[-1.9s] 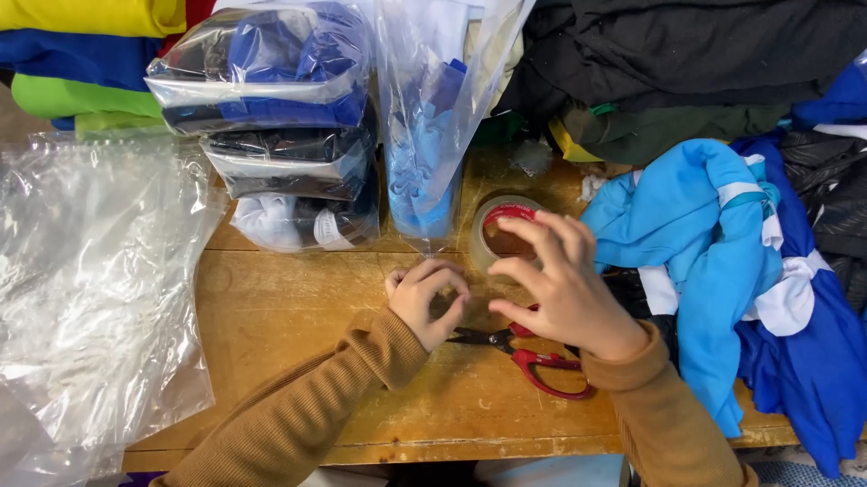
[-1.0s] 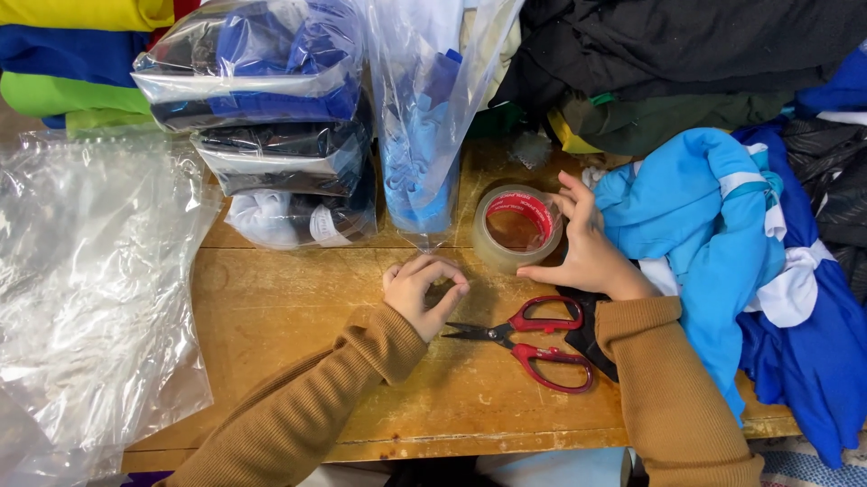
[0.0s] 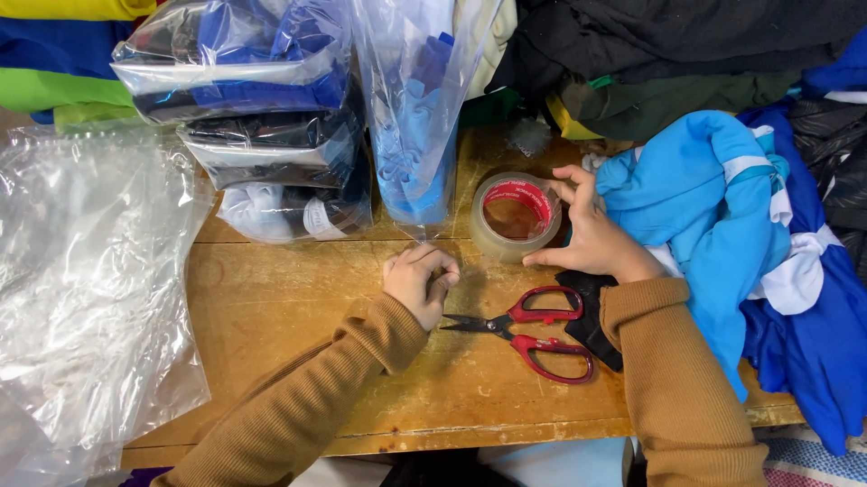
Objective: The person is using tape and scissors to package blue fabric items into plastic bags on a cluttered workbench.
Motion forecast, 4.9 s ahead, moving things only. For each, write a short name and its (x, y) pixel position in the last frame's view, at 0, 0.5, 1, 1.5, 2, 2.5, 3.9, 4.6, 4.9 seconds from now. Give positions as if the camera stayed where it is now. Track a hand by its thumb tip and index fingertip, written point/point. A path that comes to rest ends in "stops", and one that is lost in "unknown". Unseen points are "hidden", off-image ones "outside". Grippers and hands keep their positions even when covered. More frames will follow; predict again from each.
red-handled scissors: (524, 331) (524, 331) (520, 336) (539, 303) (477, 248) (472, 246) (458, 247) (473, 243) (474, 240)
left hand: (458, 277)/(453, 279) (436, 265)/(431, 265) (430, 262)/(431, 265) (433, 261)/(431, 262) (428, 264)/(427, 265) (439, 267)/(432, 261) stops
right hand: (522, 261)/(552, 174) (531, 259)/(572, 158) (546, 354)/(538, 312) (557, 320)/(545, 279) (495, 231)/(471, 226) (489, 233)/(467, 216) (465, 226)/(468, 231) (505, 247)/(472, 212) (505, 253)/(471, 206)

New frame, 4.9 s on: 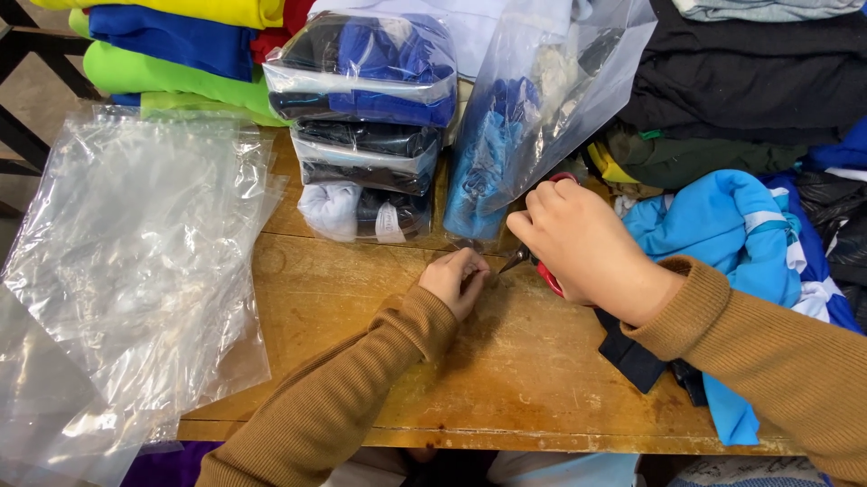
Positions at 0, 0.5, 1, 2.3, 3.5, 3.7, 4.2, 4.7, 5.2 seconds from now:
red-handled scissors: (540, 252) (557, 268) (545, 276) (531, 270) (523, 278) (528, 322) (542, 339) stops
left hand: (486, 275)/(482, 269) (485, 271)/(481, 267) (486, 273)/(482, 267) (488, 275)/(484, 269) (486, 267)/(482, 263) (487, 261)/(484, 259) (493, 263)/(495, 261) (506, 274)/(503, 271) (508, 273)/(505, 253)
right hand: (563, 267)/(539, 222) (585, 279)/(566, 241) (571, 284)/(559, 255) (542, 262)/(539, 254) (532, 264)/(533, 262) (540, 329)/(533, 294) (553, 361)/(552, 319) (520, 273)/(519, 266) (595, 225)/(602, 231)

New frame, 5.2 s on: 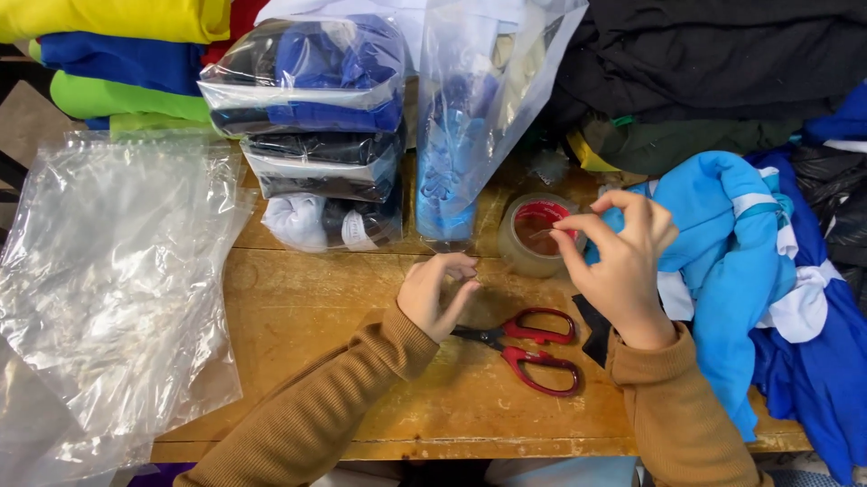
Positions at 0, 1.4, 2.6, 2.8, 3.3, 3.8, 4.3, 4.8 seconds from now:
left hand: (476, 281)/(471, 260) (536, 275)/(542, 213) (493, 283)/(481, 246) (502, 286)/(492, 254) (500, 282)/(504, 269) (485, 272)/(485, 260) (481, 270)/(483, 266) (479, 274)/(478, 257)
right hand: (560, 226)/(567, 233) (556, 239)/(563, 245) (652, 213)/(633, 212) (654, 211)/(635, 208) (657, 209)/(640, 209) (623, 229)/(604, 226) (605, 240)/(590, 240) (507, 289)/(497, 253)

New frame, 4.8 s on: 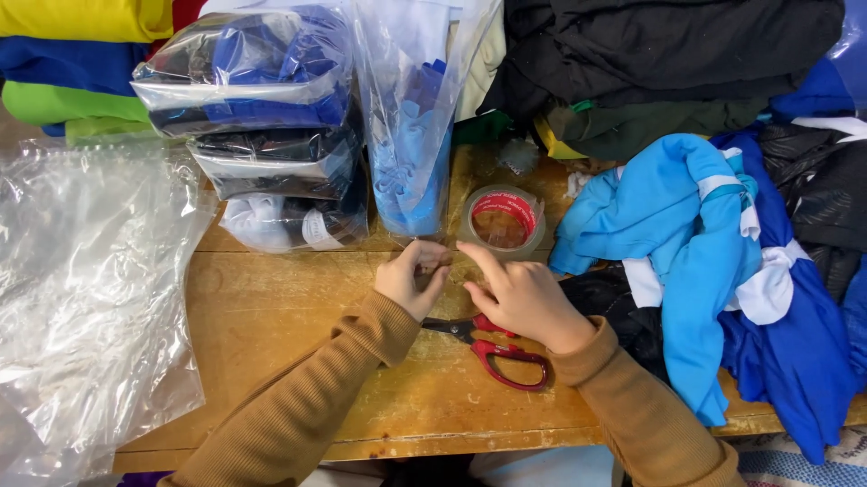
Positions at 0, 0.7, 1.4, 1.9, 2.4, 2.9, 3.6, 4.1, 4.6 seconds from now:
left hand: (450, 268)/(448, 251) (418, 265)/(415, 239) (423, 263)/(424, 261) (424, 267)/(420, 266) (440, 287)/(437, 284) (438, 283)/(434, 284) stops
right hand: (476, 282)/(464, 246) (472, 284)/(460, 236) (474, 283)/(460, 238) (473, 284)/(467, 236) (495, 269)/(475, 244) (500, 268)/(483, 253) (505, 269)/(486, 257) (489, 274)/(463, 241) (488, 274)/(463, 242)

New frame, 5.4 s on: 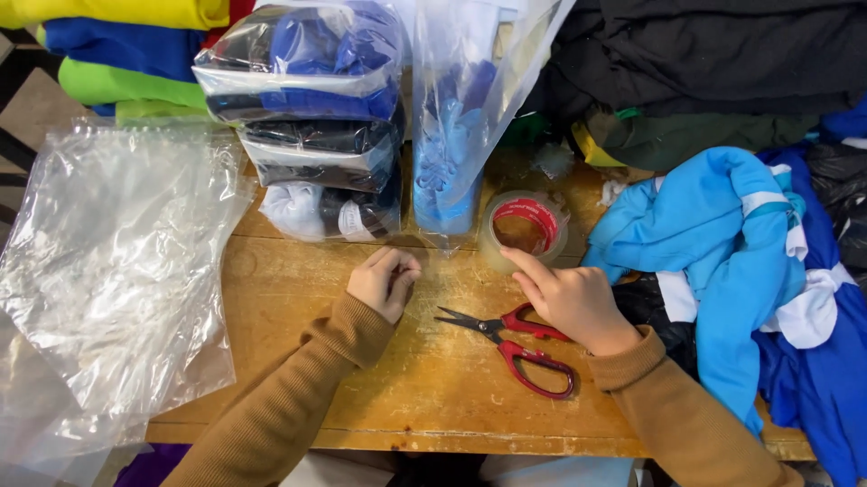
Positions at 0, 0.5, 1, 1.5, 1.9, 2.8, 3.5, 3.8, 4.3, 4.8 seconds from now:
red-handled scissors: (513, 340) (513, 340) (518, 337) (548, 295) (511, 254) (493, 256) (488, 255) (485, 254) (512, 266) (503, 268)
left hand: (420, 272)/(415, 272) (440, 284)/(433, 280) (453, 278)/(451, 279) (447, 277)/(448, 275) (444, 280)/(445, 276) (449, 283)/(445, 275) (449, 283)/(445, 275) (450, 283)/(445, 273) (444, 278)/(444, 275) (442, 280)/(445, 275)
right hand: (521, 274)/(507, 247) (531, 271)/(522, 252) (533, 373)/(527, 316) (572, 306)/(563, 277) (523, 244)/(511, 235) (499, 242)/(490, 232) (494, 239)/(493, 240) (490, 233)/(496, 246) (541, 258)/(520, 248) (521, 245)/(516, 256)

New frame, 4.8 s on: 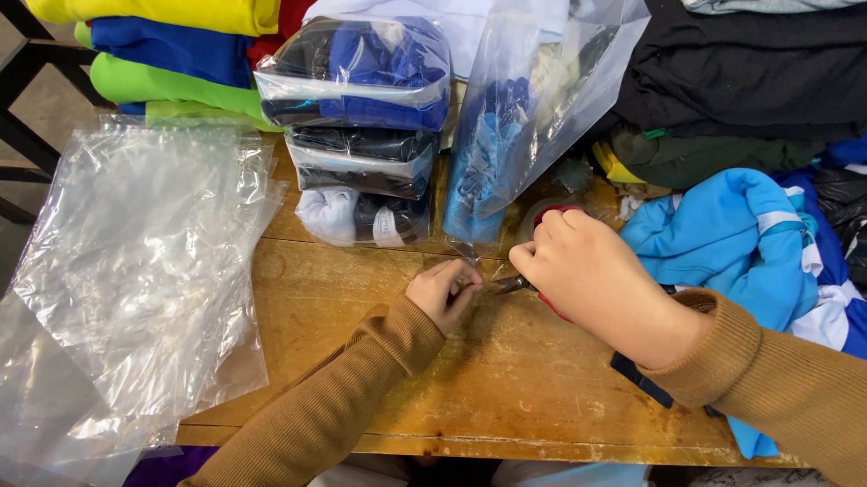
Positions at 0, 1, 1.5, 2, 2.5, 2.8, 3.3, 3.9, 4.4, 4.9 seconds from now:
red-handled scissors: (545, 277) (530, 270) (526, 272) (523, 274) (555, 338) (560, 350) stops
left hand: (473, 288)/(476, 284) (482, 291)/(478, 284) (481, 292)/(479, 285) (481, 293)/(480, 286) (467, 272)/(468, 271) (481, 283)/(475, 270) (518, 304)/(515, 290) (560, 299)/(559, 230) (575, 281)/(582, 216) (571, 276)/(578, 217)
right hand: (558, 256)/(554, 265) (535, 255)/(530, 253) (524, 258)/(524, 256) (524, 264)/(526, 263) (562, 354)/(559, 310) (568, 363)/(564, 324) (541, 315)/(535, 312) (599, 233)/(603, 241) (593, 236)/(604, 238) (589, 241)/(602, 237)

